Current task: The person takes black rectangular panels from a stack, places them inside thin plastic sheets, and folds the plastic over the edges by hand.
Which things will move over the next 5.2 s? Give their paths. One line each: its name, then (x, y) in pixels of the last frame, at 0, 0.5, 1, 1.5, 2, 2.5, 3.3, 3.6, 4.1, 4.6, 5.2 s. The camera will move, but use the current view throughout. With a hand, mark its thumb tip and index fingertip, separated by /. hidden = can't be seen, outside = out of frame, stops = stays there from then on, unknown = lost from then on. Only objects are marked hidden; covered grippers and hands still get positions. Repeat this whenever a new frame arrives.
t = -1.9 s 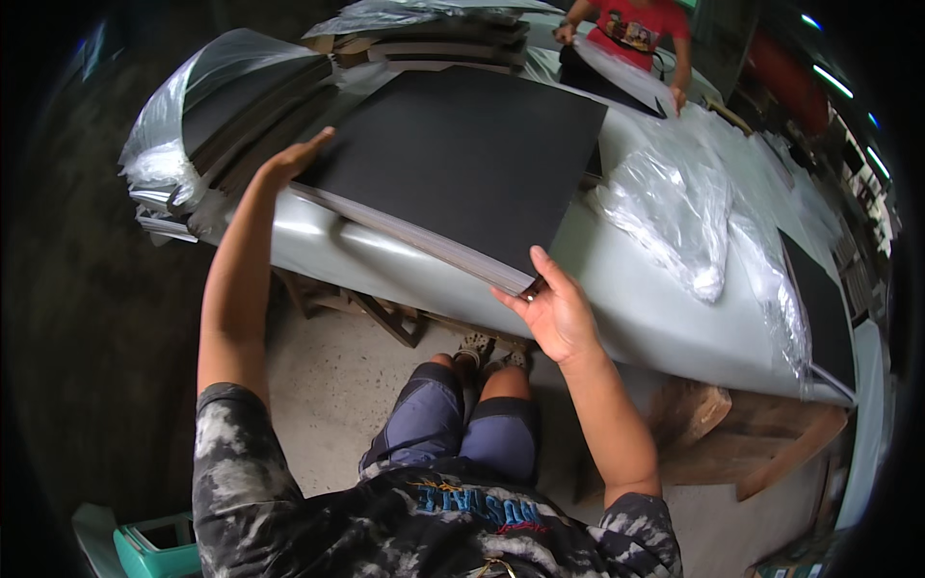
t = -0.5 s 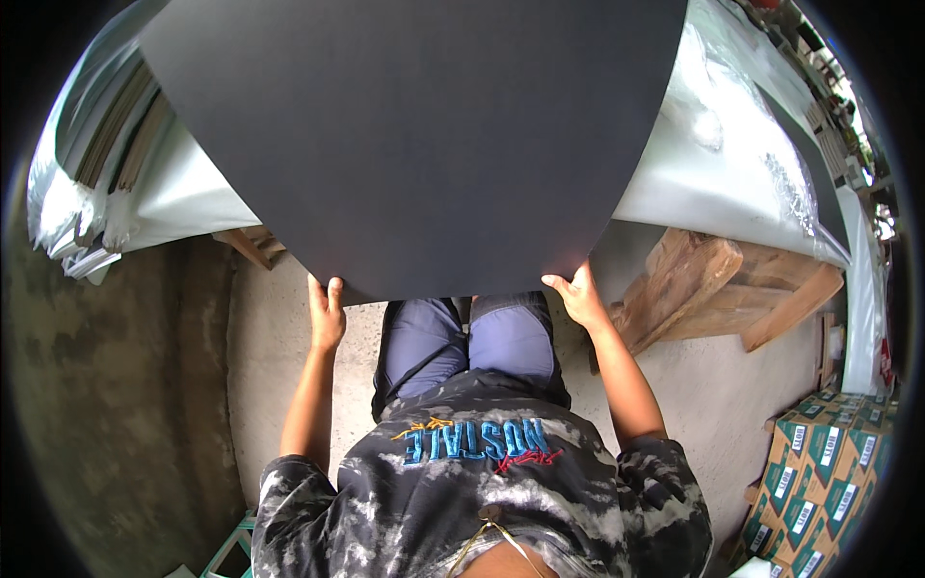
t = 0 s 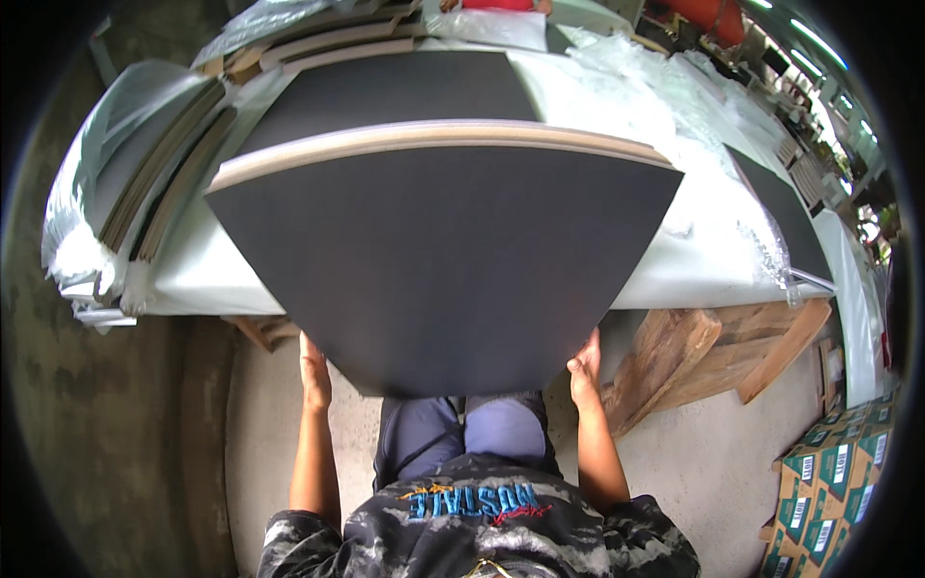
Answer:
stack of black panels: (445, 253) (415, 251) (444, 250) stops
loose clear plastic bags: (665, 144) (665, 144) (656, 145) (682, 175) (675, 164) (560, 97) (562, 120) (557, 101) (549, 109) (532, 64) (525, 96)
left hand: (302, 360)/(309, 316) (292, 342)/(295, 322) (342, 345)/(332, 327) (435, 365)/(428, 359) (464, 429)/(464, 422) (462, 422)/(460, 416) (468, 421)/(465, 413) (468, 422)/(465, 415) (467, 421)/(465, 413) (466, 420)/(463, 411) (465, 429)/(463, 419)
right hand: (570, 363)/(582, 311) (640, 275)/(641, 267) (695, 131)/(693, 125) (674, 176)/(686, 180) (682, 171)/(687, 165) (553, 69)/(536, 67) (706, 129)/(711, 130) (615, 91)/(619, 93) (694, 120)/(694, 121) (589, 74)/(606, 50) (557, 110)/(564, 126)

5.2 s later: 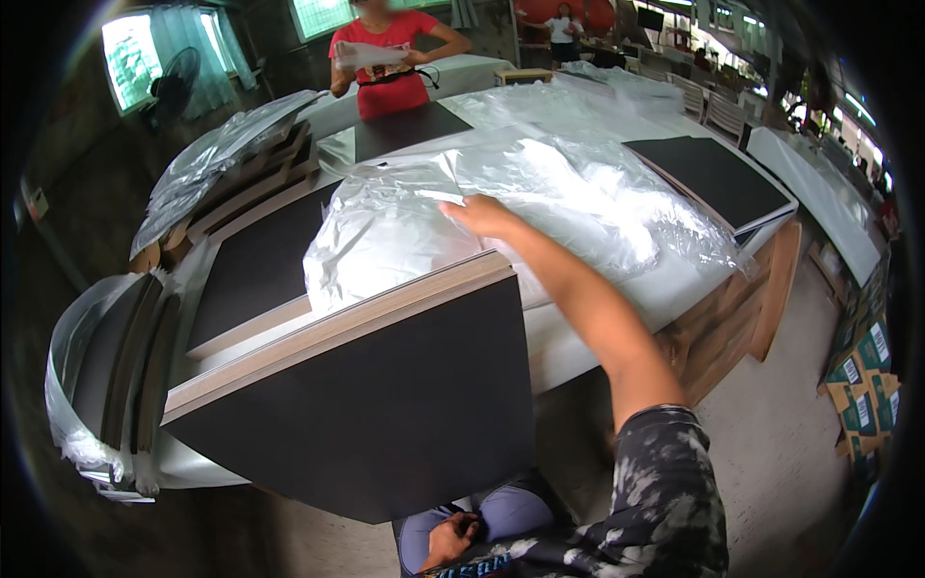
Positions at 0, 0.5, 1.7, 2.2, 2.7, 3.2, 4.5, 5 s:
bunch of clear plastic bags: (542, 195) (530, 212) (424, 485) (452, 490) (457, 493) (436, 493) (419, 513) (423, 495)
left hand: (477, 526)/(473, 518) (478, 523)/(475, 516) (328, 509)/(370, 473) (440, 504)/(400, 490) (414, 520)/(422, 504) (386, 500)/(399, 501) (293, 488)/(286, 467) (426, 528)/(397, 519)
right hand: (446, 208)/(463, 217) (512, 162)/(505, 163) (516, 472)/(496, 465) (441, 523)/(433, 497) (458, 506)/(447, 476) (475, 495)/(464, 464) (485, 445)/(497, 433) (479, 422)/(497, 420)

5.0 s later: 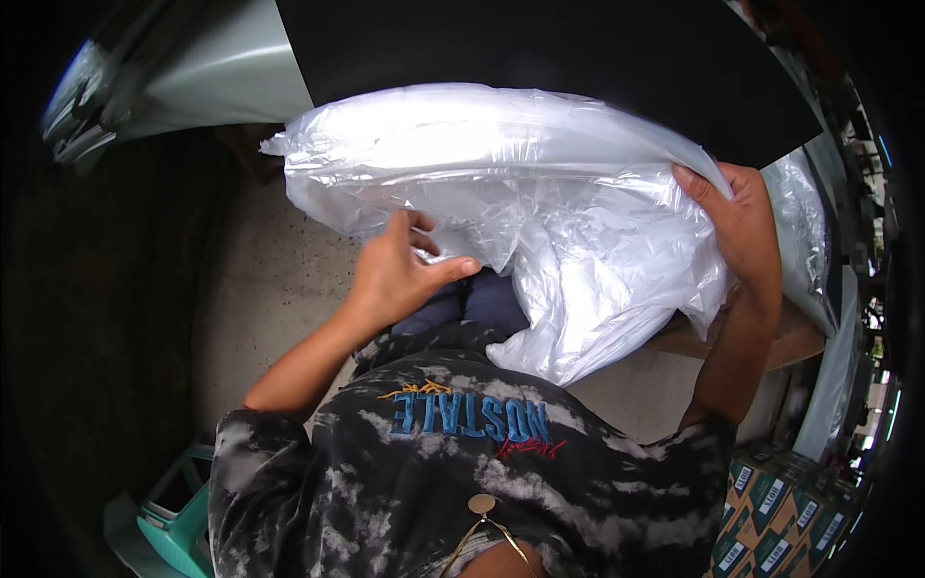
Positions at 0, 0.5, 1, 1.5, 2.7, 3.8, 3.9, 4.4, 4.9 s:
clear plastic bag: hidden hidden hidden (443, 234) (521, 234) (520, 231) (520, 239) (479, 255) (467, 267)
bunch of clear plastic bags: (513, 210) (507, 191) (521, 214) hidden hidden (781, 105) stops
left hand: (466, 257)/(422, 232) (274, 153)/(288, 140) (272, 178)/(284, 156) (420, 314)/(414, 291) (355, 247)/(336, 225) (439, 207)/(425, 184) (454, 210)/(444, 165) (542, 184)/(529, 196) (535, 180)/(534, 183)
right hand: (676, 172)/(672, 188) (708, 171)/(704, 190) (699, 172)/(687, 190) unknown

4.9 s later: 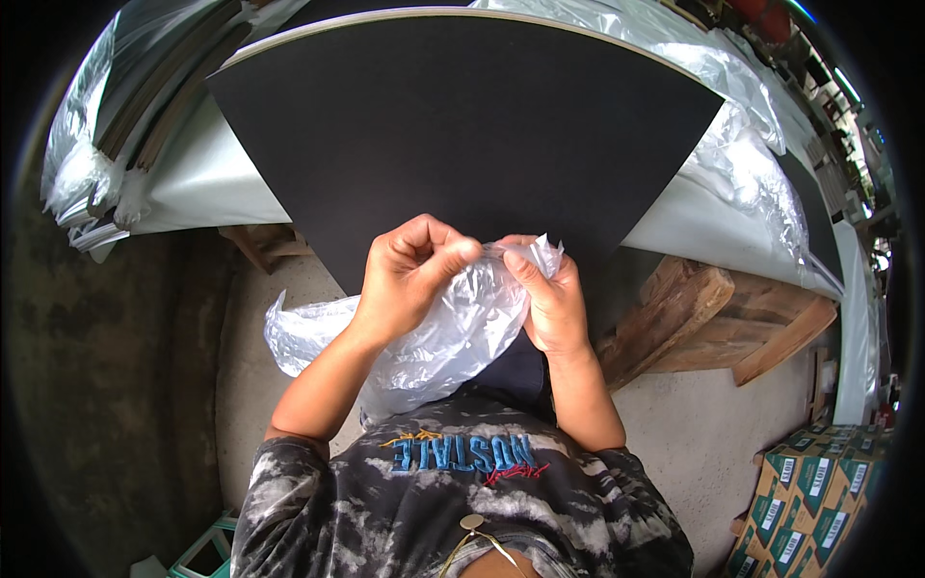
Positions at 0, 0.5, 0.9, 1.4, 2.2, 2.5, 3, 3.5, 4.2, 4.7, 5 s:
stack of black panels: (462, 137) (462, 137) (462, 137) (462, 137) (456, 152) (455, 185) (462, 204) (465, 156) stops
clear plastic bag: (426, 332) (442, 323) (482, 342) (452, 299) (528, 309) (530, 297) (537, 314) (512, 311) (491, 342) (449, 341) (427, 328)
left hand: (468, 249)/(471, 251) (475, 250)/(473, 256) (477, 365)/(471, 360) (313, 221)/(350, 231) (220, 193)/(252, 164) (264, 201)/(278, 191) (266, 186)/(283, 176) (216, 228)/(208, 221) (359, 305)/(384, 298) (280, 255)/(306, 260) (244, 291)/(260, 277)
right hand: (511, 258)/(510, 243) (521, 255)/(515, 251) (615, 259)/(607, 265) (631, 313)/(616, 317) (685, 226)/(649, 215) (681, 250)/(657, 228) (678, 257)/(651, 243) (626, 273)/(624, 263) (646, 274)/(625, 296) (641, 292)/(620, 290) (621, 337)/(599, 316)

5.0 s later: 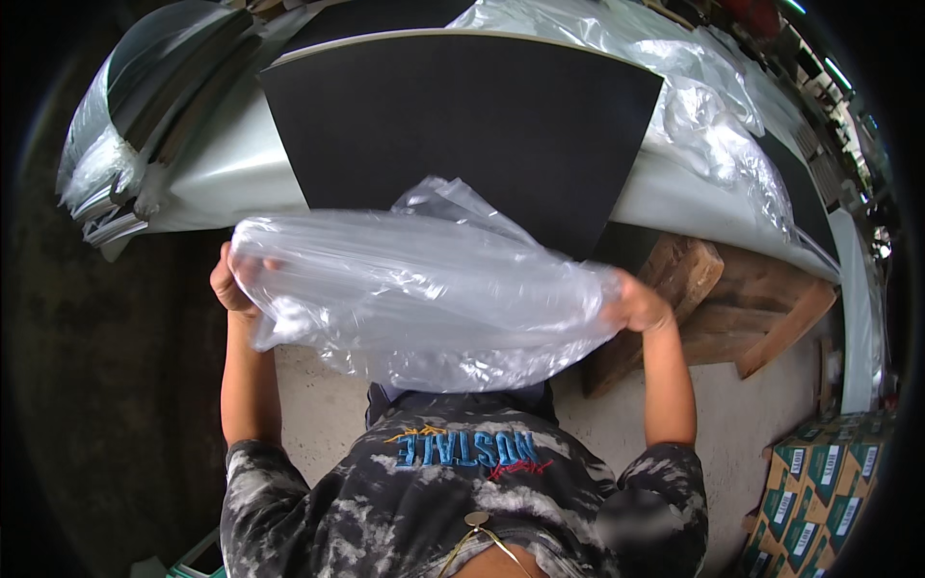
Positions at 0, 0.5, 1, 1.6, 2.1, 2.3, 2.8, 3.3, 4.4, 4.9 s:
black panel with white back: hidden hidden (456, 143) (442, 187) (477, 413) (454, 451) stops
clear plastic bag: (426, 289) (440, 289) (454, 244) (442, 163) (469, 417) (443, 459) stops
clear plastic bag: hidden hidden hidden (494, 338) (642, 308) (713, 290) (557, 161) (553, 164) (438, 253) (416, 245)
left hand: (261, 262)/(276, 250) (251, 324)/(272, 315) (264, 218)/(254, 190) (294, 235)/(299, 241) (356, 325)/(357, 328) (322, 281)/(324, 272) (440, 215)/(451, 230) (442, 209)/(444, 228) (286, 230)/(318, 229) (214, 275)/(217, 215)
right hand: (610, 305)/(589, 287) (645, 249)/(651, 240) (703, 226)/(708, 194) (619, 280)/(613, 280) (609, 298)/(605, 297) (831, 304)/(839, 282) (497, 214)/(473, 209) (499, 225)/(495, 240) (645, 260)/(616, 249) (604, 224)/(606, 212)

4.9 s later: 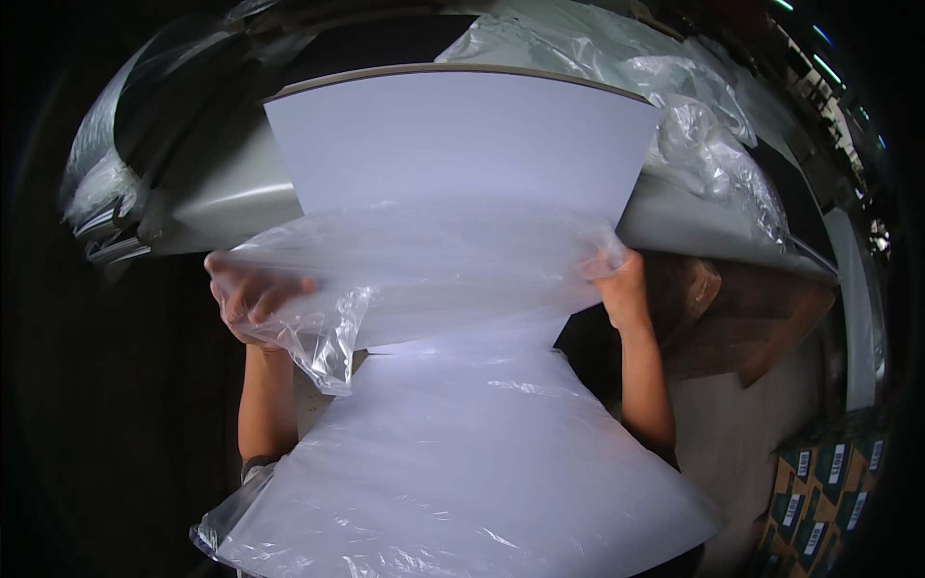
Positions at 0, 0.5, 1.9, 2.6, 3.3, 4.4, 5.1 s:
black panel with white back: (462, 181) (440, 266) (473, 437) stops
clear plastic bag: (419, 275) (454, 229) (474, 438) stops
bunch of clear plastic bags: (694, 87) (694, 87) (711, 114) (675, 474) (659, 176) (591, 110) (691, 163)
clear plastic bag: hidden hidden hidden hidden hidden (465, 133) (393, 127)
left hand: (223, 303)/(226, 245) (254, 237)/(249, 201) (328, 390)/(365, 353) (415, 360)/(451, 314) (349, 192)/(351, 182) (395, 140)/(364, 47) (360, 209)/(384, 201)
right hand: (602, 248)/(604, 237) (688, 241)/(693, 216) (668, 140)/(673, 129) (638, 445)/(560, 360) (848, 251)/(861, 231) (728, 63)/(721, 71) (768, 118)/(794, 129)

